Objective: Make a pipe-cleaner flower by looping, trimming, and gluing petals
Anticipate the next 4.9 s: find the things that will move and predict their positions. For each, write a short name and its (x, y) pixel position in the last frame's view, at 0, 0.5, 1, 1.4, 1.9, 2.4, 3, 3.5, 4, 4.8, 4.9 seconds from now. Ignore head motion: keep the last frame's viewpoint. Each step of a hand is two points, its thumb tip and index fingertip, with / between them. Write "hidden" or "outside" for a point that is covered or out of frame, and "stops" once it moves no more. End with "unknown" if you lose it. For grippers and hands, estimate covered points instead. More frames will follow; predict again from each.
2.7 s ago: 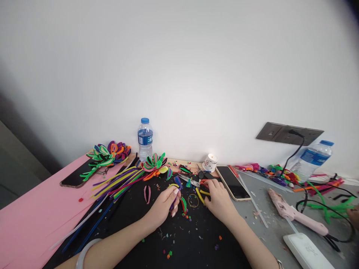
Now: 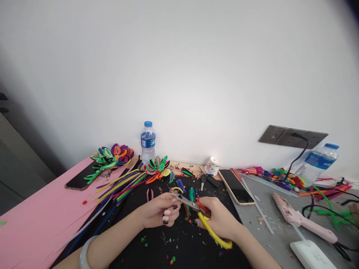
red and yellow handled scissors: (198, 209) (196, 202) (194, 205) (194, 206) (197, 208) (197, 221) (201, 199) (196, 207) (196, 205) (198, 213) (197, 217)
purple pipe-cleaner petal: (175, 200) (174, 194) (177, 191) (174, 191) (176, 195) (175, 214) (176, 188) (176, 191) (175, 191) (173, 204) (171, 209)
left hand: (178, 201)/(172, 210) (180, 197)/(179, 187) (175, 192)/(178, 191) (177, 190)/(179, 197) (177, 193)/(176, 200) (172, 215)/(178, 217) (176, 187)/(176, 193) (174, 192)/(179, 192) (174, 190)/(178, 194) (172, 208)/(174, 209) (171, 210)/(172, 213)
right hand: (200, 221)/(209, 217) (195, 211)/(207, 217) (193, 212)/(204, 221) (193, 214)/(205, 220) (197, 218)/(207, 217) (196, 236)/(204, 224) (200, 209)/(205, 206) (196, 215)/(204, 220) (194, 215)/(205, 218) (197, 228)/(205, 218) (196, 230)/(205, 218)

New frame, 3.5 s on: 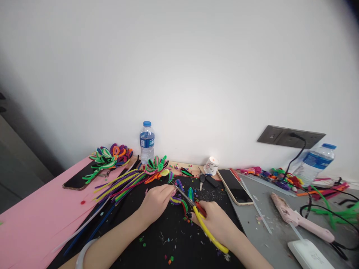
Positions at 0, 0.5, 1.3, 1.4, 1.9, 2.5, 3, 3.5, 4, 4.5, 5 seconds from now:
red and yellow handled scissors: (194, 206) (194, 205) (196, 213) (195, 216) (196, 201) (194, 203) stops
purple pipe-cleaner petal: (174, 191) (173, 191) (171, 204) (169, 208) (168, 189) (169, 194) stops
left hand: (173, 192)/(177, 192) (172, 190)/(177, 193) (171, 208)/(172, 209) (169, 210)/(170, 213) (171, 186)/(173, 186) (172, 192)/(176, 191) (172, 191)/(176, 191) (172, 190)/(175, 190) (172, 191)/(176, 190) (172, 192)/(176, 191) (172, 192)/(177, 193)
right hand: (194, 214)/(202, 219) (193, 215)/(203, 218) (195, 228)/(204, 217) (194, 230)/(203, 218) (196, 213)/(201, 206) (193, 213)/(203, 216) stops

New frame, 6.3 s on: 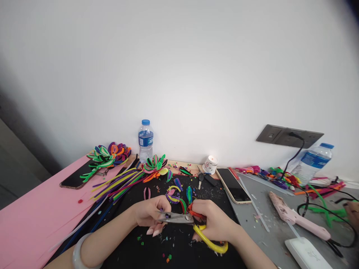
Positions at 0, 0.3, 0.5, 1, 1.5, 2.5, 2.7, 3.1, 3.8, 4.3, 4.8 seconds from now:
red and yellow handled scissors: (192, 220) (189, 225) (187, 231) (180, 247) (195, 205) (200, 193) (198, 193) (196, 198) (192, 201) stops
purple pipe-cleaner petal: (164, 214) (160, 223) (160, 233) (156, 255) (170, 211) (170, 197) (168, 192) (168, 192) (170, 198) stops
left hand: (165, 216)/(162, 225) (160, 232)/(158, 239) (156, 244)/(157, 253) outside (171, 215)/(171, 222) (175, 189)/(173, 195) (173, 185)/(174, 189) (171, 183)/(172, 189) (173, 187)/(174, 195) stops
right hand: (191, 242)/(203, 222) (188, 244)/(196, 222) (187, 246)/(194, 223) (181, 251)/(189, 232) (197, 217)/(196, 198) (198, 200)/(207, 202) (196, 202)/(206, 204) (194, 207)/(202, 205) (191, 210)/(199, 208) (190, 211)/(196, 204) (190, 211)/(197, 207)

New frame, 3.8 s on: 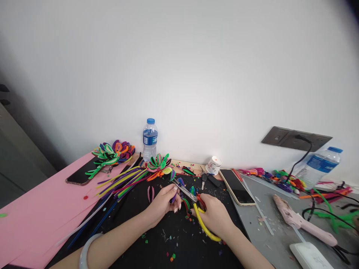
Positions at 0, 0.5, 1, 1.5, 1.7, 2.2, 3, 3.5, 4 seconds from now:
red and yellow handled scissors: (196, 201) (195, 200) (195, 201) (197, 202) (197, 203) (206, 188) stops
purple pipe-cleaner petal: (174, 197) (175, 196) (175, 198) (175, 199) (176, 199) (179, 193) (186, 207) (191, 203) (188, 202)
left hand: (178, 187)/(178, 195) (178, 187)/(177, 195) (179, 188)/(178, 196) (180, 188)/(179, 197) (180, 188)/(179, 198) (185, 193)/(187, 194) (192, 207)/(193, 203) (191, 202)/(186, 211) (189, 203)/(182, 210)
right hand: (195, 210)/(203, 209) (194, 211)/(199, 204) (194, 212)/(200, 207) (195, 210)/(202, 211) (195, 209)/(203, 212) (212, 195)/(213, 191) (195, 204)/(196, 211) (199, 201)/(206, 210) (196, 204)/(200, 213)

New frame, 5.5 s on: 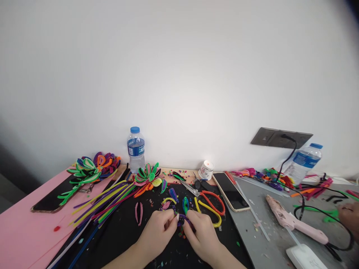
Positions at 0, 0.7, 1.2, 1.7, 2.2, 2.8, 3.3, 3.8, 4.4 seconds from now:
purple pipe-cleaner petal: (182, 218) (180, 214) (180, 213) (171, 214) stops
bunch of magenta, yellow and purple pipe cleaners: hidden hidden hidden hidden hidden hidden (120, 196) (124, 191) (165, 239)
left hand: (178, 215)/(167, 229) (174, 216)/(167, 226) (174, 213)/(166, 225) (165, 208)/(161, 219) (122, 196)/(123, 195) (123, 192)/(123, 194) (121, 189)/(124, 191) (139, 178)/(142, 181) (182, 223)/(178, 238)
right hand: (186, 219)/(188, 229) (188, 216)/(190, 227) (189, 215)/(189, 224) (194, 208)/(188, 204) (193, 209)/(190, 212) (193, 210)/(196, 221) (194, 209)/(195, 221) (194, 209)/(196, 220) (187, 216)/(196, 229)

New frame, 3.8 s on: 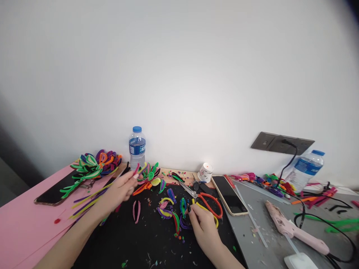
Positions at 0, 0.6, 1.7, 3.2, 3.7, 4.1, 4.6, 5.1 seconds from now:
bunch of magenta, yellow and purple pipe cleaners: (123, 188) (160, 237) (159, 250) (162, 251) (162, 251) (162, 251) (163, 252) (164, 256)
left hand: (139, 176)/(141, 180) (178, 223)/(174, 238) (179, 222)/(180, 236) (179, 223)/(183, 236) (178, 222)/(183, 234) (178, 221)/(183, 236) (180, 224)/(183, 237) (181, 228)/(182, 243)
right hand: (191, 210)/(193, 221) (183, 216)/(192, 229) (182, 221)/(182, 230) (183, 220)/(182, 224) (183, 218)/(181, 226) (184, 217)/(181, 224) (184, 218)/(182, 225) (181, 225)/(178, 228)

